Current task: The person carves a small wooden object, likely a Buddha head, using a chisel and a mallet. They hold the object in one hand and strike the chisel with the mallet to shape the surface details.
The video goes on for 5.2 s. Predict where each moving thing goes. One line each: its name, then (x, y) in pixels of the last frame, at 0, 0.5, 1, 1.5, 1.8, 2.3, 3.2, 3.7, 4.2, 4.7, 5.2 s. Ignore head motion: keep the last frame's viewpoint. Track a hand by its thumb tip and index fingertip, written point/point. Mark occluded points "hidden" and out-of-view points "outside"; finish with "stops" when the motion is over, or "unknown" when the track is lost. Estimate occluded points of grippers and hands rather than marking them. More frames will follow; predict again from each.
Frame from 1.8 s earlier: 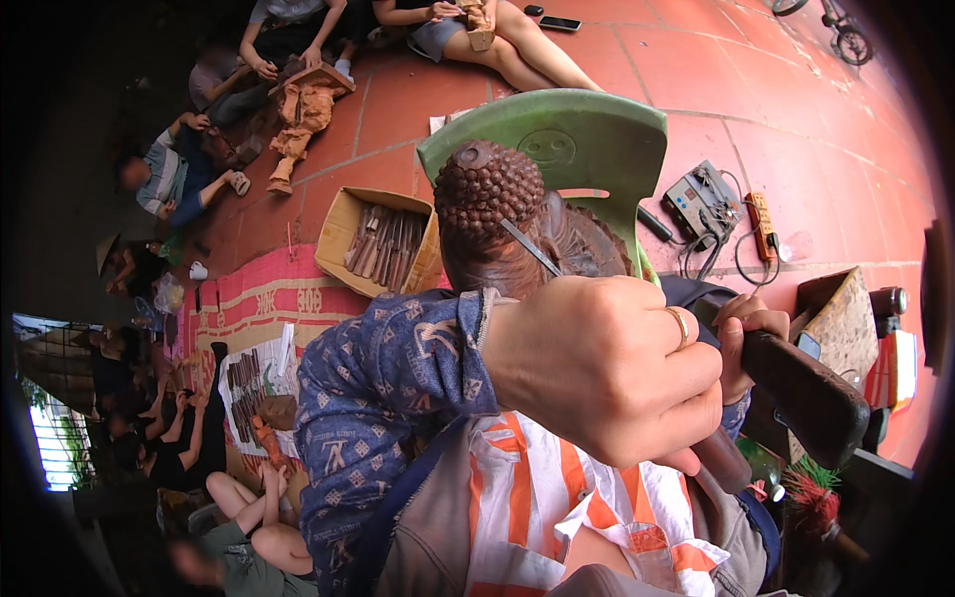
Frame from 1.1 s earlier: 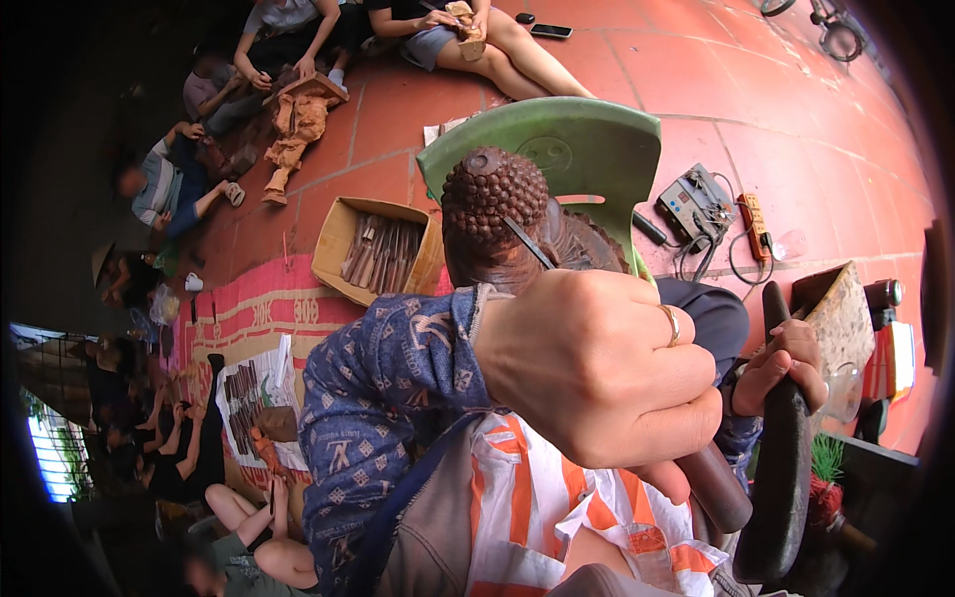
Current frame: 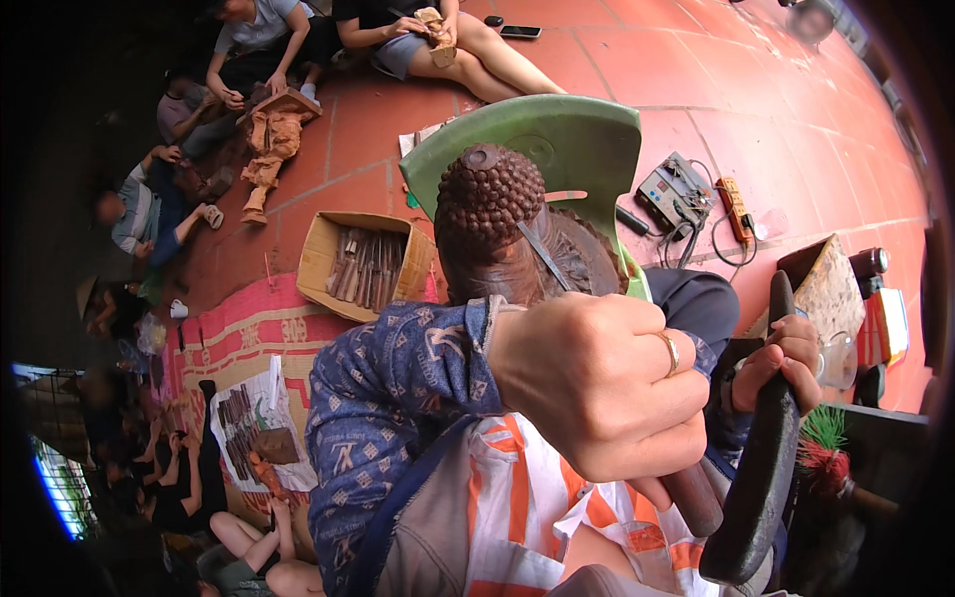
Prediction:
wooden-handled chisel: (689, 494) (679, 507) (608, 557) (622, 544) (625, 534) (642, 495) (741, 448) (728, 462) (735, 475) (713, 489) (697, 502)
dark wooden mallet: (767, 452) (764, 453) (777, 519) (777, 547) (766, 526) (788, 523) (784, 435) (785, 439) (791, 437) (793, 453) (776, 461)
left hand: (652, 447)/(648, 408) (653, 467)/(637, 412) (609, 454)/(615, 443) (595, 436)/(630, 434) (588, 428)/(621, 424) (624, 422)/(629, 408) (685, 420)/(693, 373) (688, 439)/(693, 378) (680, 449)/(689, 391) (672, 454)/(681, 389) (650, 425)/(668, 411)
right hand: (767, 347)/(791, 362) (763, 343)/(786, 360) (817, 420)/(829, 440) (845, 429)/(849, 472) (849, 411)/(852, 443) (843, 404)/(855, 436) (768, 322)/(791, 337) (776, 325)/(799, 340) (796, 325)/(814, 345) (801, 338)/(817, 359) (793, 343)/(812, 367)

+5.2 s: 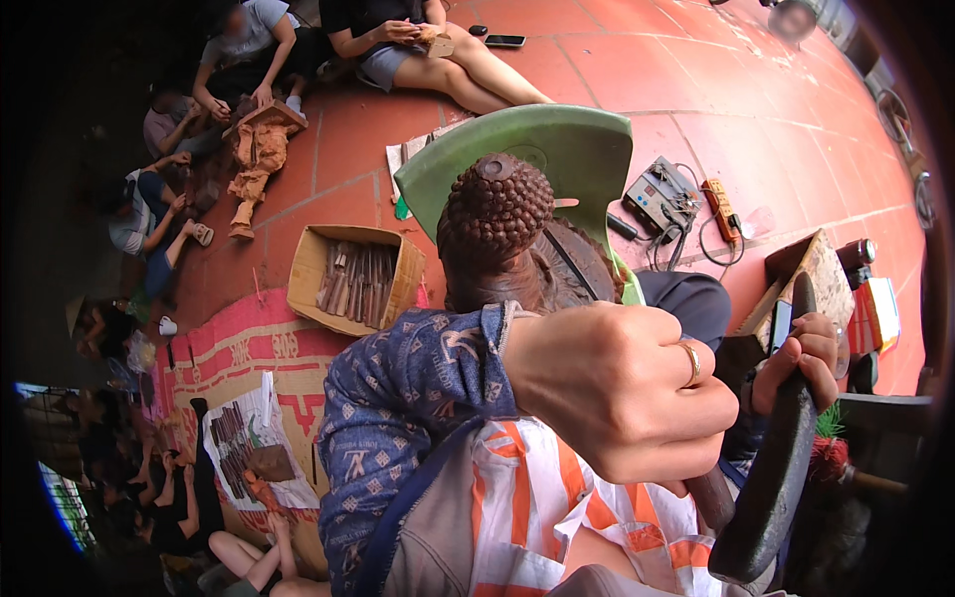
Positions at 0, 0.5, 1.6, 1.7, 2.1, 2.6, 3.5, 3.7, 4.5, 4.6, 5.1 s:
wooden-handled chisel: (710, 496) (712, 485) (706, 493) (706, 493) (710, 469) (785, 405) (809, 356) (786, 339) (763, 250) (765, 244) (771, 246)
dark wooden mallet: (780, 452) (784, 459) (790, 461) (790, 463) (790, 439) (817, 388) (852, 348) (840, 347) (783, 270) stops
left hand: (660, 426)/(678, 410) (654, 412)/(682, 398) (676, 456)/(683, 400) (675, 455)/(683, 400) (673, 416)/(681, 373) (721, 395)/(726, 349) (765, 384)/(750, 299) (724, 327)/(718, 288) (718, 264)/(720, 226) stops
right hand: (791, 339)/(810, 360) (793, 344)/(814, 364) (821, 354)/(833, 379) (819, 355)/(832, 379) (812, 325)/(828, 351) (767, 292)/(787, 306) (776, 265)/(794, 276) (769, 271)/(780, 280) (691, 270)/(702, 252) (690, 269)/(700, 253) (691, 270)/(705, 259)

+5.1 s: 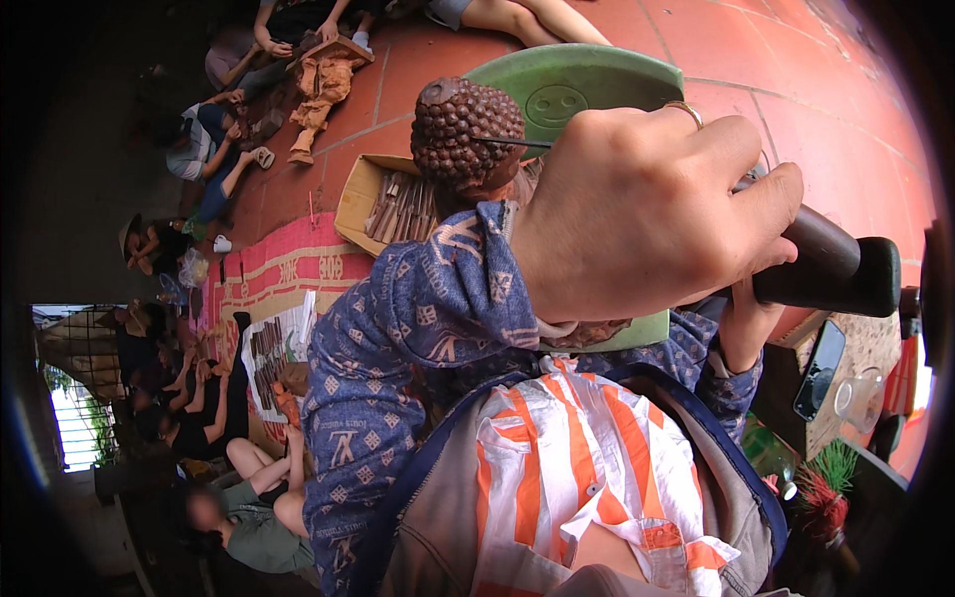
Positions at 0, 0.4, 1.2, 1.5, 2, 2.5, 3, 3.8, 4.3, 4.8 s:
wooden-handled chisel: (816, 239) (815, 238) (819, 281) (820, 274) (857, 234) (821, 303) (860, 281) (550, 204) (511, 183) (670, 367)
dark wooden mallet: (839, 284) (821, 266) (852, 273) (860, 277) (855, 299) (859, 285) (896, 329) (803, 334) (745, 351) (685, 361)
left hand: (756, 244)/(750, 196) (759, 240)/(752, 194) (756, 282)/(758, 215) (755, 281)/(758, 212) (789, 257)/(779, 189) (754, 303)/(760, 247) (781, 282)/(764, 207) (655, 340)/(680, 317) (623, 353)/(635, 307) (621, 340)/(631, 301)
right hand: (732, 253)/(751, 245) (718, 250)/(737, 231) (718, 265)/(747, 224) (722, 268)/(756, 232) (769, 257)/(796, 233) (746, 265)/(753, 249) (798, 274)/(819, 236) (725, 272)/(746, 281) (681, 291)/(702, 295) (656, 276)/(691, 287)

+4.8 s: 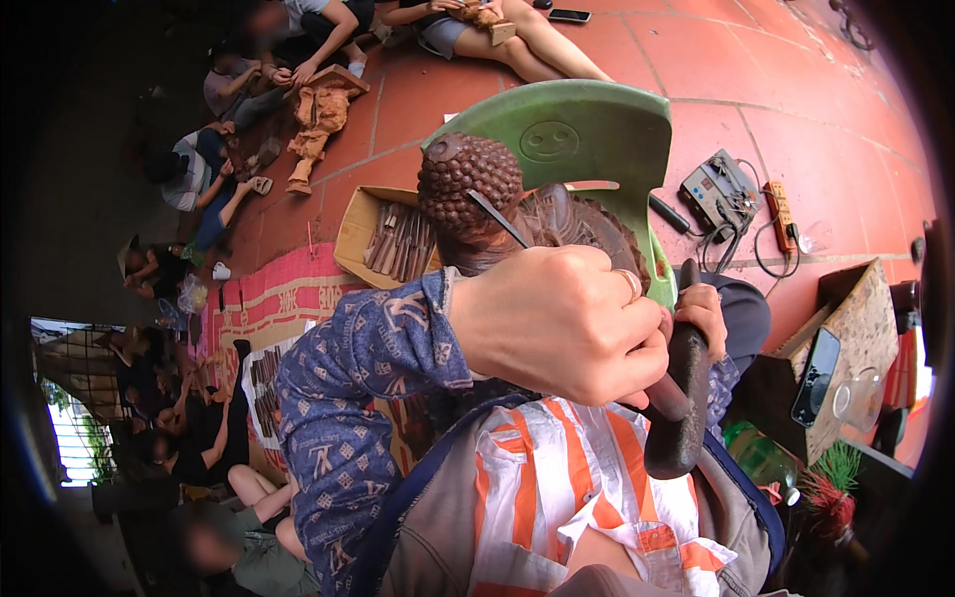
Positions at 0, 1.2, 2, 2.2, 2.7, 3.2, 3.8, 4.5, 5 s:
wooden-handled chisel: (666, 396) (729, 425) (769, 297) (763, 244) (800, 243) (815, 242) (646, 424) (542, 387) (532, 388)
dark wooden mallet: (682, 385) (757, 439) (790, 314) (771, 288) (788, 282) (807, 294) (703, 259) (660, 276) (647, 299)
left hand: (620, 371)/(629, 336) (676, 376)/(712, 346) (708, 296)/(708, 256) (714, 257)/(705, 223) (736, 251)/(722, 216) (751, 253)/(731, 209) (607, 417)/(648, 392) (529, 396)/(544, 364) (517, 406)/(525, 371)
right hand: (653, 305)/(686, 314) (702, 326)/(722, 330) (706, 307)/(722, 294) (711, 297)/(722, 290) (721, 284)/(736, 282) (738, 292)/(755, 289) (667, 311)/(691, 293) (643, 323)/(672, 300) (652, 316)/(674, 297)

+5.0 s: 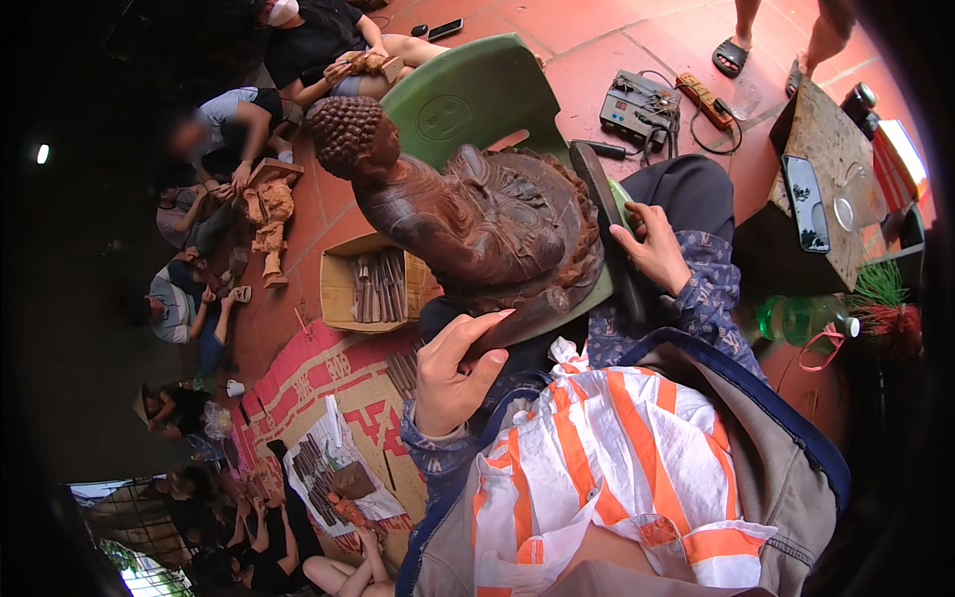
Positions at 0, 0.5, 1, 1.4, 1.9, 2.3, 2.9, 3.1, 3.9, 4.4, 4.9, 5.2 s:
wooden-handled chisel: (515, 324) (609, 292) (594, 193) (520, 23) (473, 1) outside (428, 8) (406, 2) (484, 27) outside (512, 80) (510, 89)
dark wooden mallet: (606, 221) (573, 267) stops
dark wooden Buddha statue: (470, 224) (470, 224) (470, 224) (470, 224) (470, 224) (470, 224) (462, 214) (465, 213) (461, 209) (460, 218) (451, 216) (448, 213)
left hand: (510, 349)/(501, 311) (559, 339)/(556, 310) (509, 305)/(510, 295) (519, 522)/(575, 479) (380, 511)/(437, 384) (426, 190)/(313, 146) (449, 188)/(345, 139) (441, 190)/(351, 138) (436, 188)/(344, 138) stops
right hand: (616, 230)/(629, 204) (628, 312)/(605, 286) (538, 258)/(540, 252) (451, 65)/(455, 80) (400, 41)/(413, 49) (401, 55)/(411, 55) (370, 86)/(394, 67) (382, 62)/(398, 58) (386, 96)/(397, 83) (372, 68)/(380, 57) (432, 100)/(445, 84) (429, 110)/(450, 87)

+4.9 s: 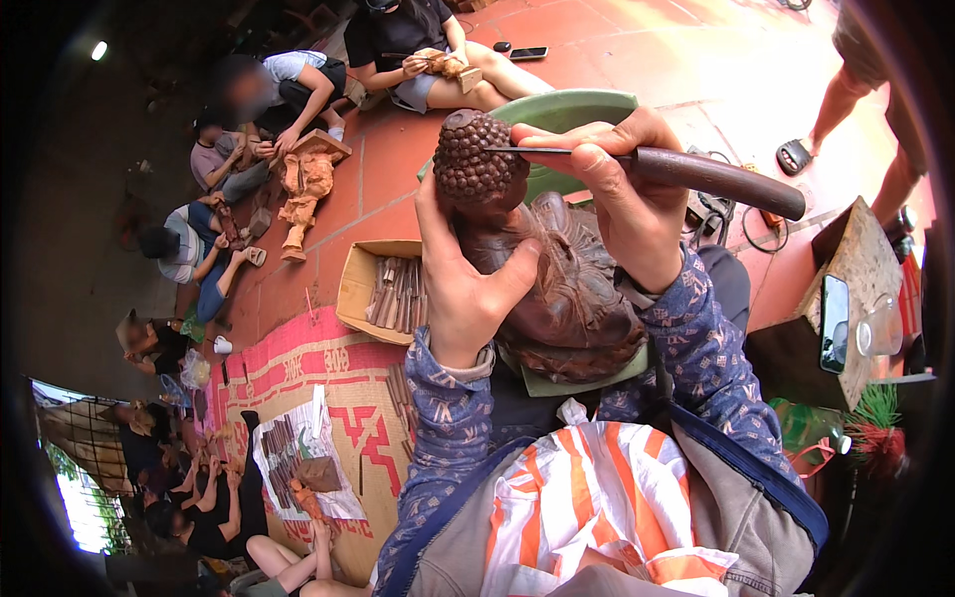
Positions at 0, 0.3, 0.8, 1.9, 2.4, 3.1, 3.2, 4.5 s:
wooden-handled chisel: (664, 167) (660, 177) (659, 148) (667, 141) (675, 208) (703, 285) (703, 284) (578, 333)
dark wooden Buddha statue: (542, 272) (541, 268) (543, 269) (548, 274) (536, 272) (540, 279) (539, 277) (524, 236)
left hand: (532, 244)/(451, 157) (534, 244)/(445, 156) (536, 238)/(447, 153) (532, 238)/(450, 154) (538, 239)/(457, 150) (556, 258)/(425, 150) (549, 267)/(416, 166) (545, 229)/(487, 102)
right hand: (576, 154)/(595, 143) (572, 164)/(599, 148) (578, 149)/(589, 145) (565, 159)/(571, 155) (559, 177)/(581, 160) (581, 270)/(611, 257) (583, 275)/(611, 264) (528, 339)/(545, 299)

